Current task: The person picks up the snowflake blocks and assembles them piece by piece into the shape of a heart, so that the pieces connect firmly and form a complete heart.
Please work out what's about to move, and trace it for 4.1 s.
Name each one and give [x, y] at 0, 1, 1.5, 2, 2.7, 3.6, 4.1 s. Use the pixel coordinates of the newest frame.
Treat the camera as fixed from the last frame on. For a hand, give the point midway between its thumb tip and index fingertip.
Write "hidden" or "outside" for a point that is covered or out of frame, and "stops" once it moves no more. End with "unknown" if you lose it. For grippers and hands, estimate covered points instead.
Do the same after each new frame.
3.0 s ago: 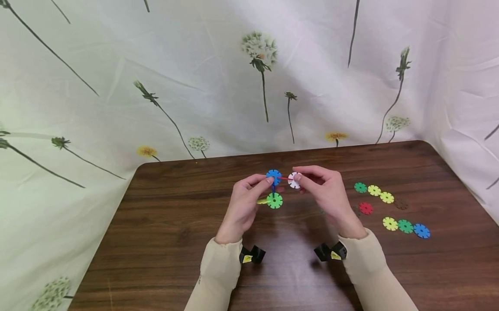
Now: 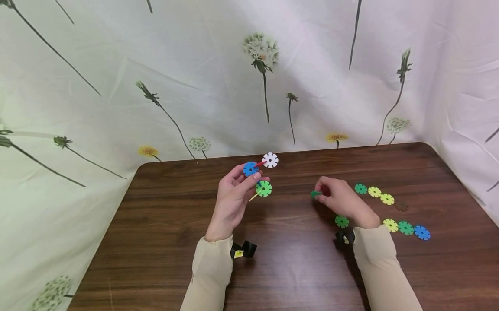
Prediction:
multicolored snowflake block assembly: [257, 172] [268, 178] [270, 179] [268, 180] stops
green snowflake block: hidden [297, 177] [298, 175] [296, 178] [290, 179] stops
left hand: [243, 170] [256, 175] [257, 176] [257, 174] [251, 168] [252, 170] [255, 171]

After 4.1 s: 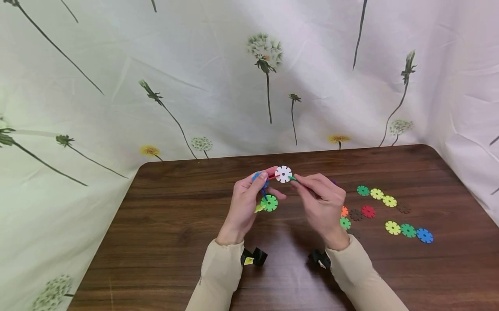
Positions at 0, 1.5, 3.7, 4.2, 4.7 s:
multicolored snowflake block assembly: [267, 180] [267, 183] [258, 180] stops
green snowflake block: [293, 179] [293, 178] [286, 176] [284, 175] [282, 172]
purple snowflake block: [334, 182] hidden hidden [320, 179] [310, 174]
left hand: [258, 171] [262, 177] [253, 173] [250, 171] [247, 169]

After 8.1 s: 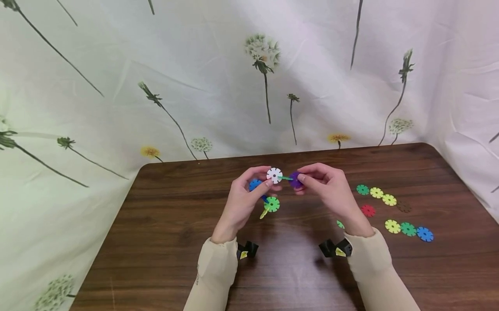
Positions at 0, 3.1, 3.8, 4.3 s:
multicolored snowflake block assembly: [262, 184] [256, 181] stops
green snowflake block: [286, 178] [276, 175] stops
purple snowflake block: [296, 180] [286, 176] stops
green snowflake block: [363, 189] [358, 176] [318, 169] [298, 179]
left hand: [257, 176] [247, 171] stops
right hand: [283, 175] [346, 174] [308, 171] [288, 181]

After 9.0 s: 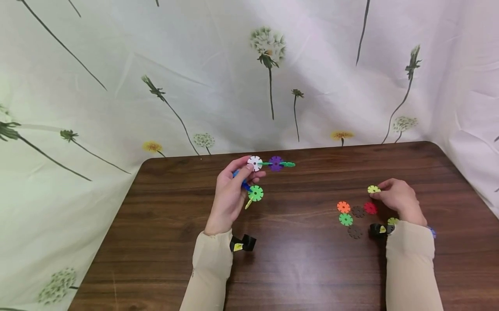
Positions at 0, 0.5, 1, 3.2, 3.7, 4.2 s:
multicolored snowflake block assembly: [253, 169] [253, 170] [253, 169] [262, 174] stops
yellow snowflake block: hidden hidden [361, 167] [303, 170] stops
left hand: [237, 162] [238, 160] [238, 161] [248, 168] stops

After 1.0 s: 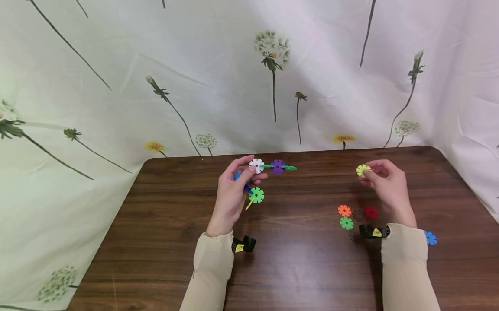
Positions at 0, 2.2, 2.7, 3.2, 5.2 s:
multicolored snowflake block assembly: [255, 171] [264, 175] [265, 176] [266, 176] [262, 175]
yellow snowflake block: [363, 171] [306, 173] [307, 171] [308, 170] [304, 168]
left hand: [240, 162] [250, 170] [251, 170] [252, 170] [245, 169]
right hand: [349, 168] [292, 170] [292, 169] [296, 164] unknown

